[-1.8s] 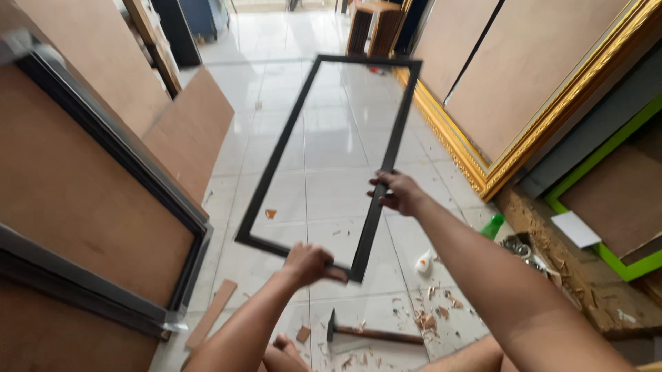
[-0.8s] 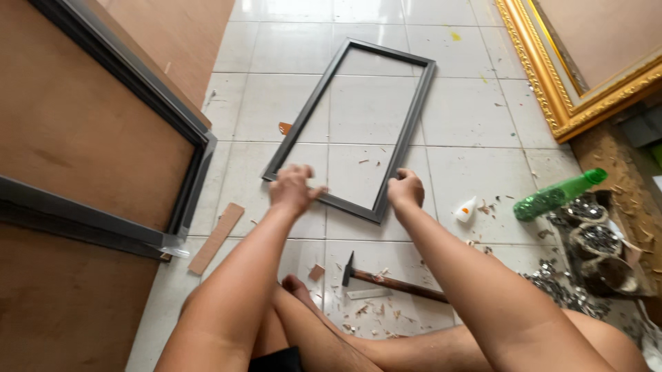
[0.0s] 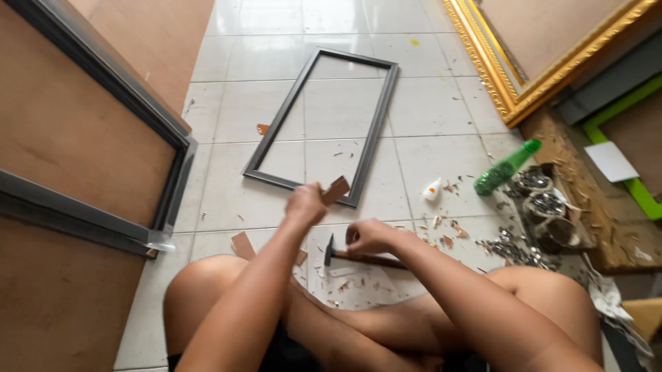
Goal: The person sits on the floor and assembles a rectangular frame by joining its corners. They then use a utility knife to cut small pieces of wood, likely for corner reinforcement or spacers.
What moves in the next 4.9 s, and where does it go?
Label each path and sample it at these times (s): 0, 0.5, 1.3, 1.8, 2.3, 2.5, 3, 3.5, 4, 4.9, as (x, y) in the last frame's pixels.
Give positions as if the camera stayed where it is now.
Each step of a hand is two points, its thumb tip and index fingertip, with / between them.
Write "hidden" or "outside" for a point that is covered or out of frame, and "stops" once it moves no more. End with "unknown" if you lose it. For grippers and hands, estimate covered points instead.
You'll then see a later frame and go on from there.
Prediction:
long plywood strip: (329, 195) (359, 228) (366, 223) (366, 207) (374, 193) stops
utility knife blade: hidden hidden (411, 215) (380, 217) (391, 219) (388, 215) (389, 208) (383, 215) stops
left hand: (318, 206)/(321, 197) (345, 226)/(360, 219) (356, 219)/(362, 220) (363, 210)/(368, 211) (384, 211)/(379, 204) (372, 208)/(375, 204) stops
right hand: (348, 252)/(348, 244) (352, 263)/(354, 262) (419, 214)/(405, 206) (380, 233)/(383, 224) (383, 223)/(387, 213) (391, 210)/(389, 210) (390, 220)/(393, 202) (384, 222)/(379, 211) stops

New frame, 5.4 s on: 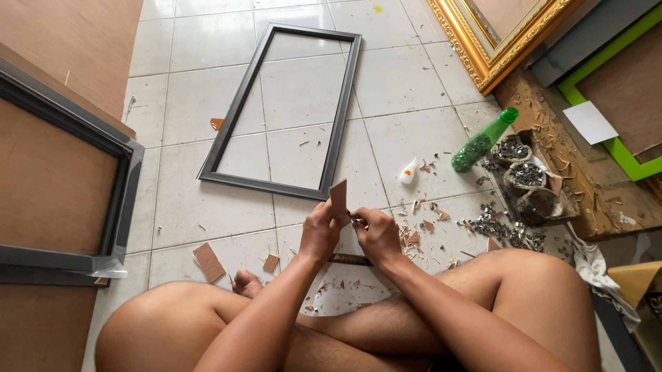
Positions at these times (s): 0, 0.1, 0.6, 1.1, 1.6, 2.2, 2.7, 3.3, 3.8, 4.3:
long plywood strip: (338, 200) (340, 201) (251, 209) (201, 253) stops
utility knife blade: (355, 219) (354, 220) (353, 207) (334, 220) (317, 241) outside outside outside outside (403, 354)
wide plywood piece: hidden hidden hidden hidden hidden hidden hidden hidden outside (384, 371)
left hand: (341, 214)/(342, 214) (344, 215)/(343, 210) (272, 212)/(262, 214) (263, 237)/(257, 233) (324, 273)/(320, 272) outside outside outside outside (375, 337)/(360, 345)
right hand: (354, 223)/(348, 215) (354, 223)/(350, 214) (355, 220)/(355, 208) (333, 235)/(335, 222) (319, 252)/(322, 242) outside/(372, 369) outside/(388, 363) outside/(422, 369) outside/(436, 354) (403, 366)/(406, 356)

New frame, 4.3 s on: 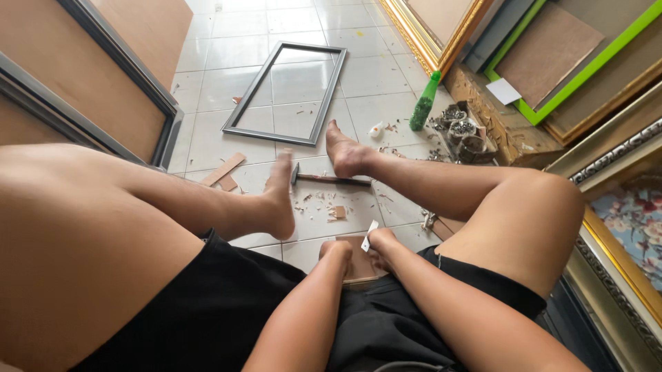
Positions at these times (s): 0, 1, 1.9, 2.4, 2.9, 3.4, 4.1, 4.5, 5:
utility knife blade: (369, 237) (341, 177) (337, 162) (322, 153) (320, 151) (327, 161) (339, 175) hidden hidden
wide plywood piece: (357, 258) (309, 139) (318, 156) (312, 157) (312, 158) (313, 158) (319, 160) (321, 154) (324, 163)
left hand: (350, 231)/(339, 242) (300, 144)/(304, 134) (320, 176)/(312, 153) (318, 175)/(313, 160) (319, 175)/(314, 162) (320, 176)/(314, 163) (320, 178)/(312, 157) (320, 145)/(323, 149) (323, 163)/(322, 162)
right hand: (368, 241)/(372, 243) (339, 169)/(342, 174) (335, 160)/(337, 157) (321, 153)/(326, 157) (318, 149)/(326, 156) (318, 151)/(324, 159) (339, 172)/(346, 179) (332, 136)/(327, 161) (326, 162)/(327, 162)

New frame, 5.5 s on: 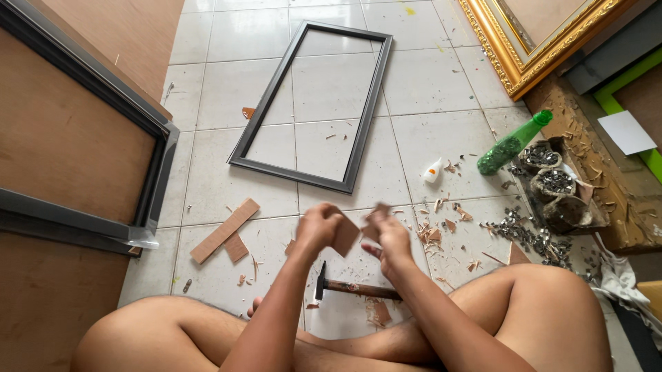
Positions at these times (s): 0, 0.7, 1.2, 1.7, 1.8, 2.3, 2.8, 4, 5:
utility knife blade: hidden (393, 252) (382, 223) (362, 212) (360, 212) (356, 212) (360, 221) (385, 221) hidden
wide plywood piece: (343, 235) (281, 232) stops
small plywood piece: (375, 222) (346, 213) (351, 222) (351, 220) (351, 220) (350, 221) (352, 221) (340, 229) (345, 226)
left hand: (342, 219)/(341, 214) (341, 214)/(342, 212) (348, 223)/(350, 225) (349, 222)/(350, 223) (348, 222)/(350, 223) (348, 221)/(350, 224) (349, 223)/(350, 226) (329, 237)/(336, 211) (345, 233)/(339, 234)
right hand: (379, 211)/(372, 213) (390, 252)/(393, 238) (386, 233)/(384, 227) (364, 223)/(365, 210) (362, 223)/(362, 207) (363, 224)/(357, 209) (366, 231)/(359, 217) (386, 225)/(382, 230) (350, 220)/(357, 227)

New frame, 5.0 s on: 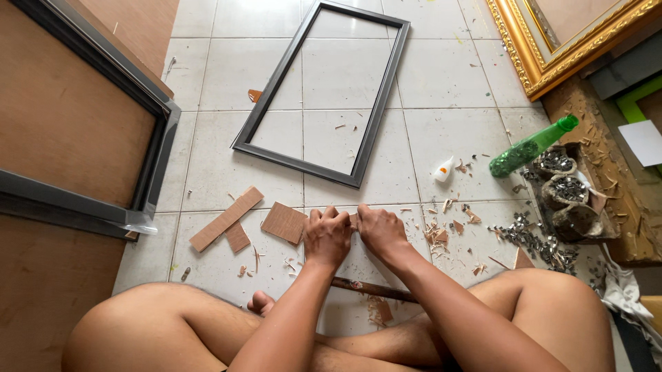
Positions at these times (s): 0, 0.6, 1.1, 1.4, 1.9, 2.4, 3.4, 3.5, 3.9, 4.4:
utility knife blade: hidden (381, 259) (381, 259) (381, 259) (372, 252) (375, 215) (362, 235) (370, 244) (384, 262) hidden
small plywood piece: (353, 221) (364, 221) (367, 220) (345, 217) (353, 217) (356, 217) (356, 218) (357, 217) (372, 225) (365, 219)
left hand: (352, 228)/(346, 228) (357, 229)/(358, 220) (364, 226)/(367, 228) (344, 221)/(352, 218) (346, 230)/(346, 219) (350, 228)/(349, 226) (352, 226)/(346, 226) (351, 224)/(347, 226) (371, 230)/(373, 223) (360, 222)/(363, 220)
right hand: (358, 215)/(364, 223) (375, 234)/(381, 209) (373, 218)/(374, 216) (400, 217)/(399, 201) (377, 254)/(380, 246) (379, 221)/(380, 225) (361, 240)/(367, 241) (368, 247)/(375, 250) (375, 230)/(373, 223) (371, 224)/(372, 224)

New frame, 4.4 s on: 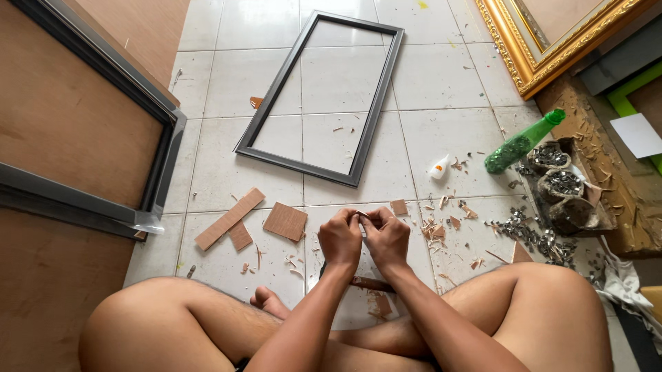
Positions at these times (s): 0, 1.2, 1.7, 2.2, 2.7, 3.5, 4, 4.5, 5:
utility knife blade: hidden (367, 251) (367, 220) (357, 212) (357, 209) (375, 215) (366, 211) (371, 220) (376, 228)
left hand: (354, 217)/(358, 215) (347, 218)/(350, 219) (348, 222)/(346, 223) (349, 221)/(348, 223) (349, 219)/(347, 220) (347, 224)/(353, 215) (354, 222)/(356, 223) stops
right hand: (365, 218)/(366, 218) (372, 259)/(375, 248) (372, 228)/(368, 219) (366, 221)/(358, 214) (367, 221)/(361, 213) (381, 220)/(380, 222) (366, 215)/(373, 219) (364, 211)/(370, 218) (368, 227)/(368, 235)

